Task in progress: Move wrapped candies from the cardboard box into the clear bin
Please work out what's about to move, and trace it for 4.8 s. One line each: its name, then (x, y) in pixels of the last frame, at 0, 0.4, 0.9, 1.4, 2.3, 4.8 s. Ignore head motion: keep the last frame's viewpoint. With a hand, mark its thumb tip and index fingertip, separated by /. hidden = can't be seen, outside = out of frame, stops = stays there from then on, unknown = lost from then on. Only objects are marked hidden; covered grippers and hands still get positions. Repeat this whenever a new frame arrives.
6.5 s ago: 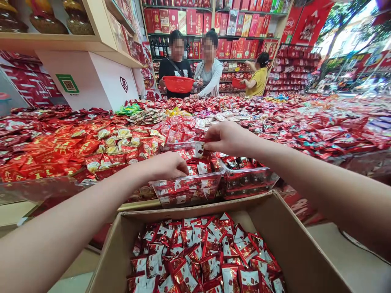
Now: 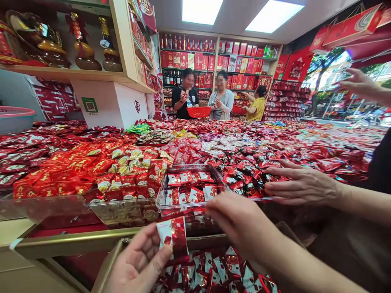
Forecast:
red and white wrapped candy: (178, 194) (170, 175) hidden hidden hidden hidden
right hand: (207, 214)/(203, 216) (189, 203)/(188, 193) (216, 189)/(215, 192) (260, 165)/(243, 175) (257, 181)/(239, 176) (265, 172)/(242, 179)

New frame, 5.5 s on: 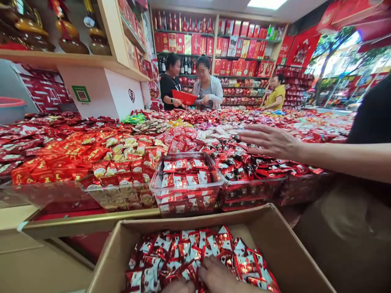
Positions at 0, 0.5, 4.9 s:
right hand: (209, 292)/(200, 280) (194, 278)/(194, 255) (208, 235)/(210, 239)

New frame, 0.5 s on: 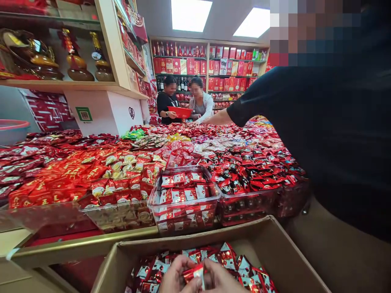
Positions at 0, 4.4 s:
right hand: outside/(196, 276) (209, 253)/(211, 257)

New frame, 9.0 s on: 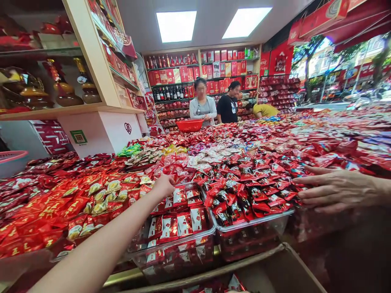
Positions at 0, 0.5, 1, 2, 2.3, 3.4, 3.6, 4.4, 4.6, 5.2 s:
red and white wrapped candy: hidden hidden hidden hidden hidden hidden hidden hidden outside (148, 234)
left hand: (179, 182)/(177, 184) (190, 201)/(194, 188) outside outside outside outside outside outside outside outside

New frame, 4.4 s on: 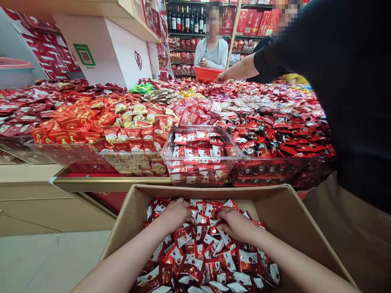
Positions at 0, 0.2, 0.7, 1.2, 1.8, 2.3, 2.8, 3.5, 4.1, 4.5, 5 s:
red and white wrapped candy: hidden (203, 216) (185, 135) (178, 140) (171, 146) hidden hidden hidden hidden hidden hidden
red and white wrapped candy: hidden hidden hidden hidden hidden (195, 197) (179, 152) hidden hidden hidden hidden
left hand: (191, 217)/(191, 222) (199, 216)/(195, 225) (192, 239)/(193, 232) (189, 245)/(188, 234) (190, 240)/(191, 234) (198, 215)/(199, 209) (204, 226)/(206, 224) (202, 228)/(206, 227) (192, 228)/(196, 228) (175, 220)/(174, 217) (184, 223)/(182, 221)
right hand: (220, 227)/(217, 220) (211, 223)/(206, 213) (196, 139)/(195, 142) (182, 160)/(181, 163) (177, 144)/(180, 146) (198, 202)/(188, 193) (185, 145)/(193, 148) (177, 168)/(182, 165) (176, 172)/(178, 169) (194, 166)/(194, 167) (212, 239)/(212, 237)

